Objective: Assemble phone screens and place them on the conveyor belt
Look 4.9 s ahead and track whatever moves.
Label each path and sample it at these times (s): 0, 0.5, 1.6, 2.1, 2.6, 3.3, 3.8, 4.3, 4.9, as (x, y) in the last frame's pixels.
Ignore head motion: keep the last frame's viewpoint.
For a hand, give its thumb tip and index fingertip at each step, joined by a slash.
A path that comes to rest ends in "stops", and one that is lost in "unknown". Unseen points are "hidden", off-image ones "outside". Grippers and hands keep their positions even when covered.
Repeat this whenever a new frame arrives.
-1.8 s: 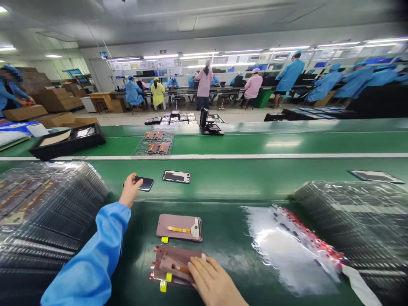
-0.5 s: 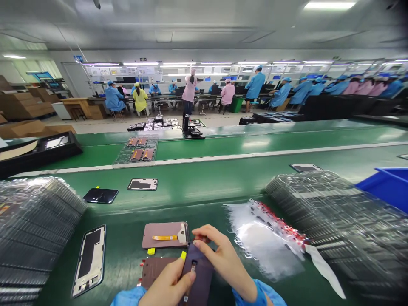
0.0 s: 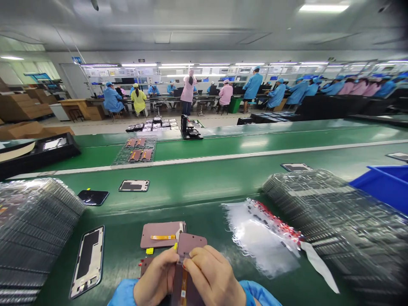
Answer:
phone screen with mauve backing: (187, 270) (178, 241) hidden hidden (219, 228) (200, 254) (189, 264) stops
blue-edged phone frame: (135, 185) (135, 185) (135, 185) (101, 184) (119, 177) (179, 254) (170, 250) (170, 256) (171, 256)
left hand: (185, 250)/(194, 257) (176, 216)/(176, 219) (150, 187)/(150, 182) (113, 183)/(111, 178) (121, 180)/(112, 168) (164, 273)/(172, 226) (177, 287)/(179, 230) (180, 291)/(181, 231) (183, 287)/(181, 232)
right hand: (193, 272)/(182, 266) (278, 282)/(264, 279) unknown

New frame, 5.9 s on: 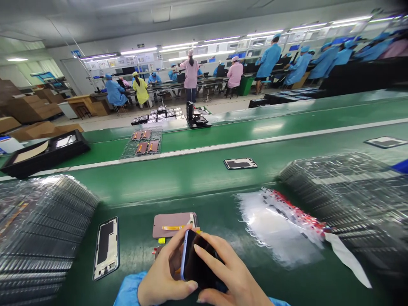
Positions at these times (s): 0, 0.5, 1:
phone screen with mauve backing: (200, 263) (199, 262) (190, 241)
blue-edged phone frame: (186, 258) (183, 256) (189, 244)
left hand: (195, 289)/(193, 227) (189, 292)/(190, 228) (168, 211)/(179, 209)
right hand: (200, 301)/(196, 247) outside/(193, 248) (212, 243)/(200, 261)

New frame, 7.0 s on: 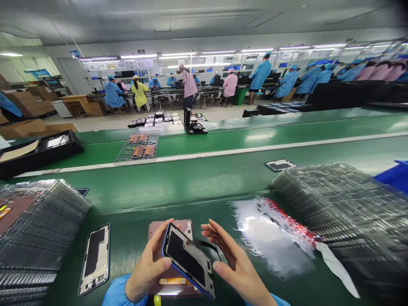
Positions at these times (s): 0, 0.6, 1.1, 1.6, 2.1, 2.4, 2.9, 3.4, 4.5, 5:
phone screen with mauve backing: (215, 251) (200, 253) (192, 254) (185, 268) (183, 272) (184, 271) (193, 266) (197, 263) (191, 226) (174, 237)
blue-edged phone frame: (188, 259) (185, 260) (178, 260) (171, 262) (169, 264) (169, 264) (176, 261) (180, 258) (191, 229) (174, 240)
left hand: (166, 259)/(171, 221) (171, 267)/(177, 223) (178, 275)/(181, 227) (183, 282)/(183, 228) (185, 282)/(184, 229) (185, 283)/(185, 230) (184, 290)/(183, 231) (179, 287)/(181, 230) (193, 262)/(184, 276) (168, 215)/(172, 212)
right hand: (215, 262)/(210, 224) (205, 283)/(198, 243) (201, 295)/(195, 246) (197, 301)/(193, 251) (196, 303)/(191, 252) (196, 302)/(192, 252) (195, 303)/(190, 254) (192, 301)/(189, 252) (212, 247)/(202, 241) (199, 242)/(187, 239)

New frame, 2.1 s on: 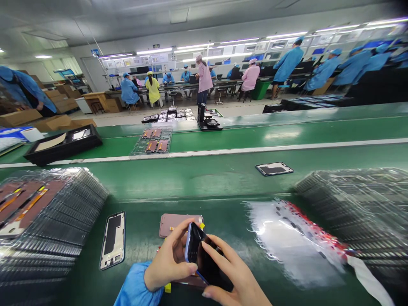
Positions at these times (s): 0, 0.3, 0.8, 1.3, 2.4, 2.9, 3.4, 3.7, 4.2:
phone screen with mauve backing: (204, 257) (206, 255) (217, 250) (221, 250) (210, 216) (190, 227) (142, 194) (123, 181) (123, 181)
blue-edged phone frame: (189, 248) (190, 247) (198, 245) (202, 244) (210, 219) (190, 230) (139, 195) (122, 183) (122, 183)
phone screen with mauve backing: (186, 281) (186, 281) (186, 281) (186, 281) (186, 281) (186, 281) (181, 273) (197, 240) (213, 273)
left hand: (197, 270)/(197, 221) (198, 271)/(198, 222) (196, 277)/(196, 223) (191, 274)/(194, 222) (204, 253)/(195, 266) (181, 207)/(184, 204) unknown
right hand: (206, 291)/(203, 244) (206, 291)/(203, 245) (205, 291)/(202, 245) (202, 289)/(200, 244) (225, 242)/(213, 235) (211, 236)/(198, 232) (193, 288)/(189, 268) (220, 263)/(208, 245) (225, 226)/(217, 219)

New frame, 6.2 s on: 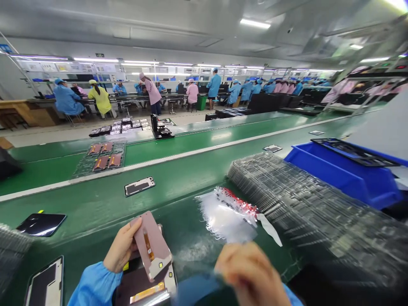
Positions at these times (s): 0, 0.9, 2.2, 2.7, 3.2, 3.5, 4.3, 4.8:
phone screen with mauve backing: (153, 246) (182, 234) (185, 241) (166, 268) (157, 279) (156, 278) (156, 279) (156, 285)
blue-edged phone frame: (140, 186) (140, 186) (143, 256) (145, 284) (139, 282) (137, 282) (137, 281) (136, 286)
left hand: (147, 218)/(147, 224) (169, 211)/(177, 224) (118, 267)/(124, 222) outside/(148, 239) outside/(153, 239) outside/(153, 238) outside/(154, 238) outside/(151, 243)
right hand: (228, 269)/(219, 268) (198, 216)/(181, 234) (195, 253)/(186, 216) outside/(167, 252) outside/(160, 261) outside/(160, 262) outside/(156, 264) outside/(155, 269)

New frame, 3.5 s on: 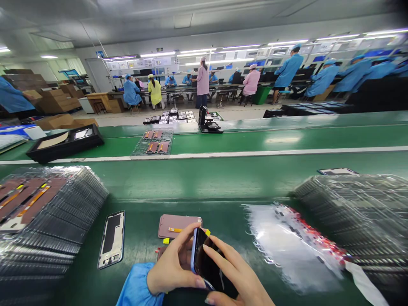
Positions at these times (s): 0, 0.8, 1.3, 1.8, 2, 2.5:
phone screen with mauve backing: (211, 264) (216, 265) (221, 269) (214, 262) (201, 249) (216, 223)
blue-edged phone frame: (195, 258) (197, 258) (198, 262) (209, 263) (199, 250) (215, 226)
left hand: (203, 292)/(201, 224) (204, 295)/(202, 225) (199, 303)/(201, 229) (184, 221)/(193, 214) (178, 212)/(189, 211) (200, 249)/(207, 255)
right hand: (209, 299)/(206, 249) (206, 298)/(205, 249) (206, 300)/(203, 253) (221, 281)/(217, 228) (219, 261)/(201, 259) (227, 246)/(214, 241)

